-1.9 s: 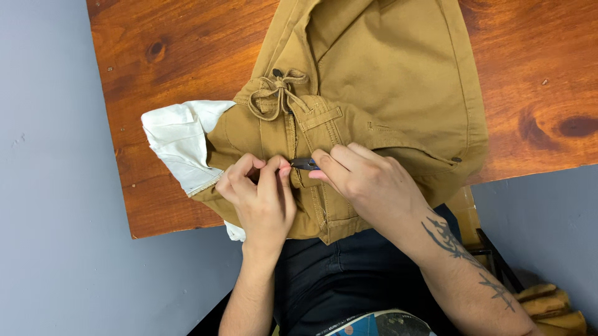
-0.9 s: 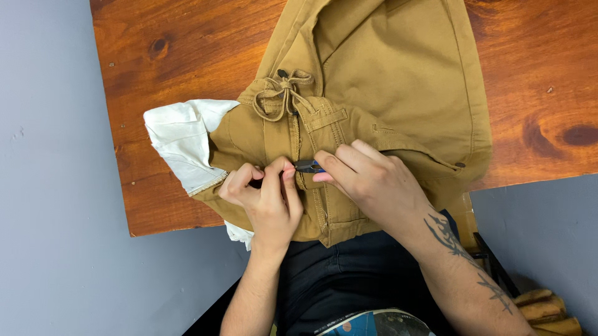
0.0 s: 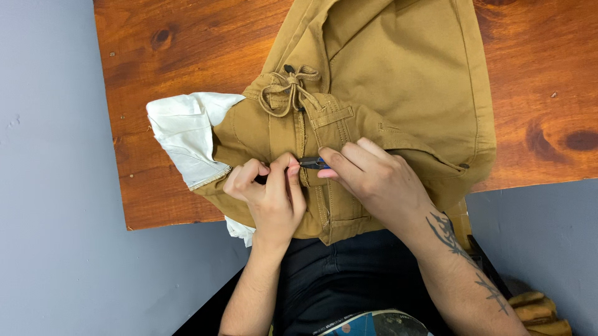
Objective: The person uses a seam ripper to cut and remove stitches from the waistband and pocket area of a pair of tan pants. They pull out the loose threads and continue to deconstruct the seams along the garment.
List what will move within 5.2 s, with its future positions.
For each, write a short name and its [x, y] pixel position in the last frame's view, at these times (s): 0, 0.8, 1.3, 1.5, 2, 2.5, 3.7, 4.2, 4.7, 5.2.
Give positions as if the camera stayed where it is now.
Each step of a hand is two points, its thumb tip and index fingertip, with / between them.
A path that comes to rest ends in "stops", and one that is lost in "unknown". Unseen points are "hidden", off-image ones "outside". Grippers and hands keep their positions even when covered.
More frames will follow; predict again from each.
blue thread snips: [322, 163] [377, 179] [378, 205] [386, 205] [342, 181] [322, 174] [319, 175] [369, 189] [365, 215] [343, 188]
left hand: [293, 166]/[292, 169] [167, 246]/[169, 251] [306, 157]/[296, 161] [306, 165]/[296, 170] [291, 175]/[293, 175] [289, 174]/[291, 176] [291, 173]/[293, 177] [175, 239]/[193, 270] [312, 174]/[291, 185] [295, 183]/[298, 183]
right hand: [325, 171]/[318, 152] [375, 198]/[377, 168] [380, 221]/[373, 191] [389, 220]/[380, 193] [337, 196]/[346, 170] [323, 186]/[329, 163] [322, 179]/[317, 161] [367, 201]/[371, 172] [362, 232]/[361, 198] [342, 202]/[342, 172]

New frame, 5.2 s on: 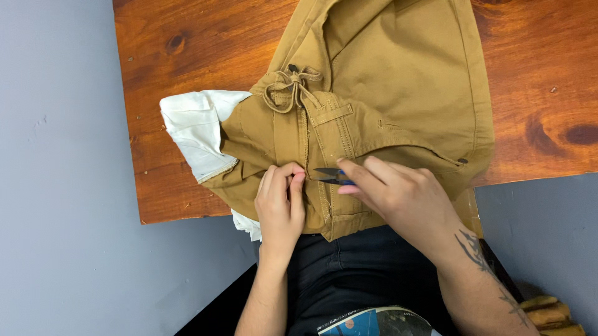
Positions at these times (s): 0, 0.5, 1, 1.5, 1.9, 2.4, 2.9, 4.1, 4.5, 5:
tan pants: [362, 107] [358, 109] [357, 110] [357, 110] [355, 112] [355, 112] [355, 109] [386, 107] [389, 106] [370, 111]
blue thread snips: [343, 177] [328, 176] [322, 177] [322, 178] [371, 193] [407, 161] [331, 117] [371, 103] [384, 106] [329, 152]
left hand: [297, 174]/[300, 174] [297, 180]/[299, 179] [299, 180]/[300, 180] [292, 181]/[293, 179] [208, 245]/[227, 262] [302, 171]/[273, 154] [300, 161]/[274, 135] [311, 140]/[305, 135] [296, 136]/[290, 141] [303, 148]/[293, 149]
right hand: [342, 192]/[342, 162] [329, 186]/[327, 160] [325, 180]/[321, 169] [324, 181]/[322, 169] [368, 203]/[368, 174] [382, 176]/[408, 147] [329, 125]/[339, 117] [354, 109]/[361, 125] [383, 111]/[364, 117] [320, 154]/[320, 168]

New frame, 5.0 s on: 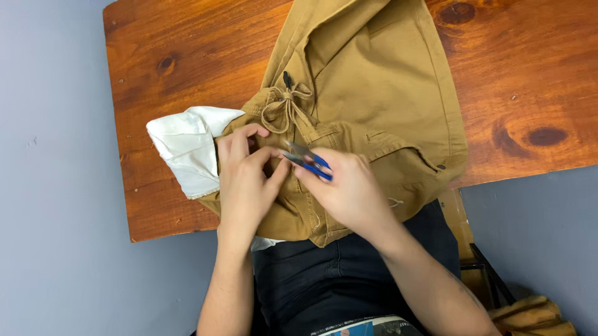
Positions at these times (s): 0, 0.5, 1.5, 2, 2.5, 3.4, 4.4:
tan pants: [346, 121] [341, 122] [342, 125] [341, 126] [336, 127] [335, 126] [321, 126]
blue thread snips: [310, 161] [304, 160] [334, 149] [344, 179] [323, 187] [309, 178] [295, 169]
left hand: [286, 160]/[277, 162] [282, 164]/[282, 168] [289, 161]/[287, 163] [292, 154]/[288, 152] [292, 155]/[293, 155] [275, 152]/[284, 146] [268, 158]/[277, 154]
right hand: [301, 165]/[302, 177] [295, 161]/[294, 169] [322, 154]/[326, 166] [355, 179]/[347, 206] [321, 188]/[334, 210] [303, 178]/[319, 197] [291, 172]/[308, 186]

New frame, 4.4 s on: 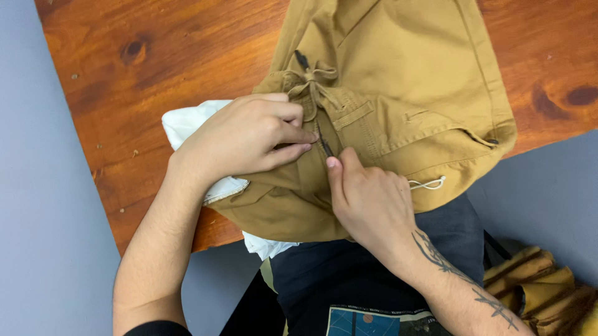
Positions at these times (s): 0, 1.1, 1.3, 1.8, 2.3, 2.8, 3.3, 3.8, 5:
tan pants: [377, 104] [379, 105] [379, 105] [379, 106] [379, 107] [379, 106] [378, 106] [379, 106] [378, 119]
blue thread snips: [332, 158] [326, 149] [327, 149] [331, 157] [329, 154] [328, 157] [333, 168] [395, 167] [306, 147]
left hand: [308, 148]/[313, 142] [310, 149]/[316, 140] [309, 150]/[311, 141] [308, 149]/[311, 140] [310, 143]/[319, 130] [303, 143]/[314, 136] [299, 142]/[311, 136] [331, 156]/[303, 144] [256, 188]/[263, 163]
right hand: [330, 162]/[347, 176] [327, 156]/[343, 173] [329, 155]/[342, 174] [328, 167]/[345, 179] [329, 161]/[343, 179] [327, 163]/[342, 179] [333, 173]/[344, 190] [398, 176]/[408, 194] [303, 173]/[311, 140]

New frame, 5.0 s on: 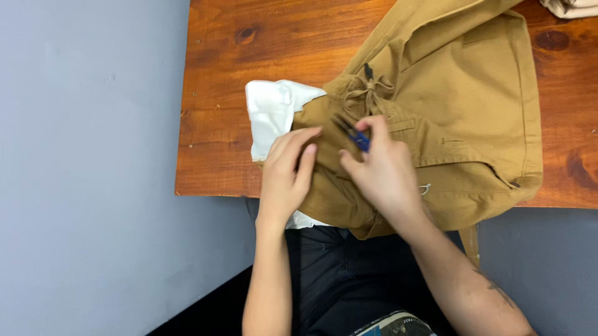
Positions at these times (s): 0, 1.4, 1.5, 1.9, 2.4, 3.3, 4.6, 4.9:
tan pants: [420, 121] [431, 122] [431, 120] [432, 123] [431, 124] [434, 121] [435, 124] [432, 127]
blue thread snips: [355, 135] [394, 145] [396, 145] [397, 145] [400, 128] hidden [393, 151] [391, 158]
left hand: [310, 144]/[322, 128] [355, 122]/[349, 125] [353, 120]/[344, 125] [357, 131]/[344, 120] [342, 132]/[345, 134] [341, 139]/[344, 140] [354, 134]/[342, 124] [357, 127]/[342, 128]
right hand: [345, 155]/[361, 131] [387, 147]/[389, 163] [389, 147]/[393, 163] [390, 149]/[390, 163] [410, 119]/[389, 150] [367, 113]/[379, 145] [377, 156]/[386, 166] [386, 160]/[382, 163]

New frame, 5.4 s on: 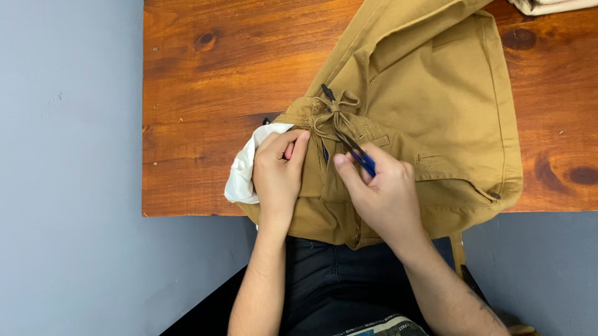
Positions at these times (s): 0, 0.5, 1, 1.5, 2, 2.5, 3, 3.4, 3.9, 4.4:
blue thread snips: [361, 156] [319, 139] [323, 131] [330, 133] [352, 150] [439, 213] [401, 168] [377, 183] [371, 199] [344, 155]
left hand: [306, 136]/[307, 136] [295, 138]/[296, 144] [292, 135]/[292, 142] [299, 134]/[300, 141] [216, 254]/[225, 263] [301, 178]/[300, 155] [254, 241]/[254, 249] [272, 252]/[244, 229] [345, 285]/[355, 265] [294, 172]/[283, 166]
right hand: [345, 156]/[345, 168] [321, 129]/[332, 166] [328, 124]/[334, 158] [331, 124]/[338, 156] [358, 143]/[378, 176] [453, 204]/[432, 196] [411, 172]/[389, 189] [363, 192]/[364, 184] [326, 197]/[348, 194] [332, 159]/[340, 149]

